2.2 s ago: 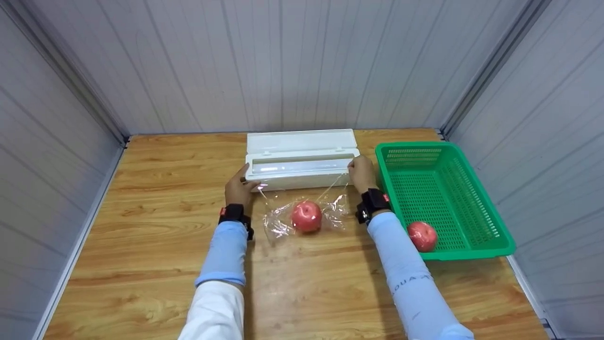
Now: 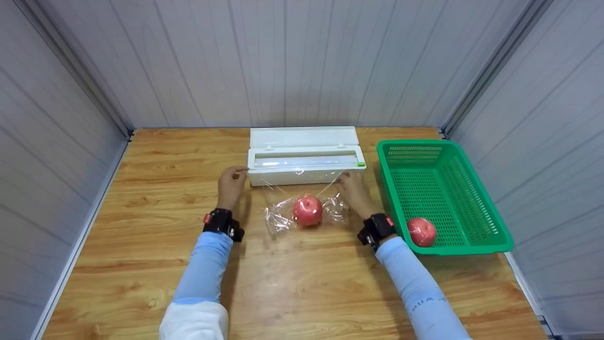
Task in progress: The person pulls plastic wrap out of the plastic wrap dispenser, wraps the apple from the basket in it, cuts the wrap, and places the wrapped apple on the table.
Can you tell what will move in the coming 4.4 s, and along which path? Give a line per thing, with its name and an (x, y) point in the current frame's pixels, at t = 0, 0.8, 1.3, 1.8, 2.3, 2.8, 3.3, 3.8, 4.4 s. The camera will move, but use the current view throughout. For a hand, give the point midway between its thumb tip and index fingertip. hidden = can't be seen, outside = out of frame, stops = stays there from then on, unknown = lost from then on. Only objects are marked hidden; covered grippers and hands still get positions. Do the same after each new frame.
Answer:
left hand: (245, 169) (298, 206) (300, 211) (299, 214) (301, 218) (299, 217) (298, 210) (297, 204) (290, 198)
right hand: (335, 181) (305, 207) (306, 212) (306, 214) (306, 217) (308, 220) (309, 210) (307, 209) (304, 207)

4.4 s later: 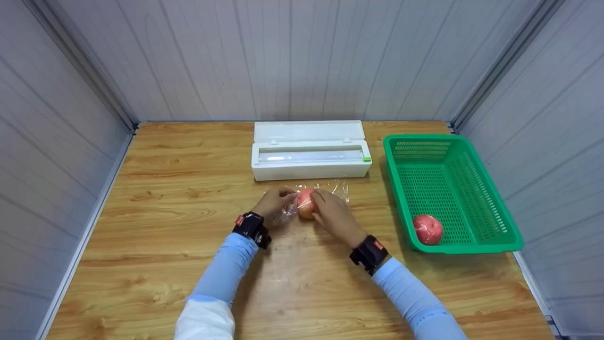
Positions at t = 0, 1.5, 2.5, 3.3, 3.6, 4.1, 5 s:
red apple: (308, 203) (310, 203) (308, 205) (309, 207) (315, 204) (321, 208) (313, 210)
left hand: (294, 194) (278, 194) (276, 197) (270, 193) (269, 186) (286, 189) (288, 190)

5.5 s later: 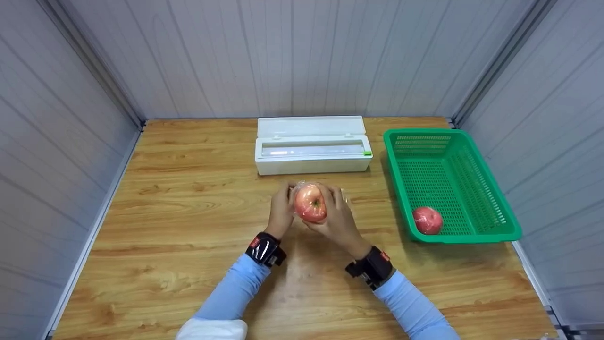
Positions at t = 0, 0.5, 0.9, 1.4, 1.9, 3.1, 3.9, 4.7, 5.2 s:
red apple: (311, 203) (318, 202) (312, 203) (309, 206) (308, 210) (315, 221) (315, 225) (309, 220) (323, 220)
clear plastic wrap sheet: (312, 200) (322, 200) (321, 201) (322, 205) (322, 210) (321, 219) (320, 223) (313, 217) (323, 218)
left hand: (296, 186) (296, 182) (309, 191) (304, 195) (302, 198) (307, 212) (307, 214) (300, 213) (306, 206)
right hand: (307, 201) (313, 201) (310, 202) (329, 198) (346, 189) (339, 200) (328, 206) (323, 209) (323, 215)

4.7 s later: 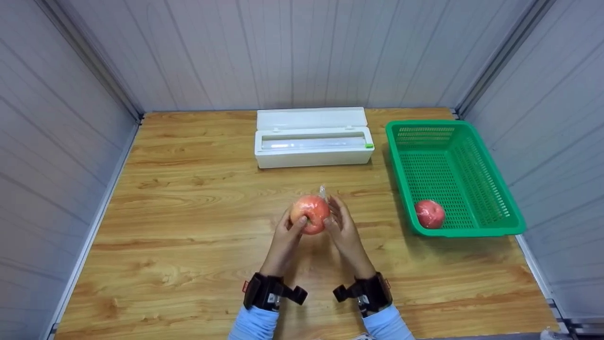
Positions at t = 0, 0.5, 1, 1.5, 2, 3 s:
red apple: (310, 214) (323, 215) (328, 225) (344, 221) (393, 202) (433, 171)
clear plastic wrap sheet: (313, 212) (323, 212) (328, 224) (344, 220) (393, 202) (433, 171)
left hand: (300, 207) (307, 201) (326, 217) (342, 213) (393, 193) (429, 166)
right hand: (324, 203) (324, 209) (327, 218) (346, 218) (391, 204) (426, 171)

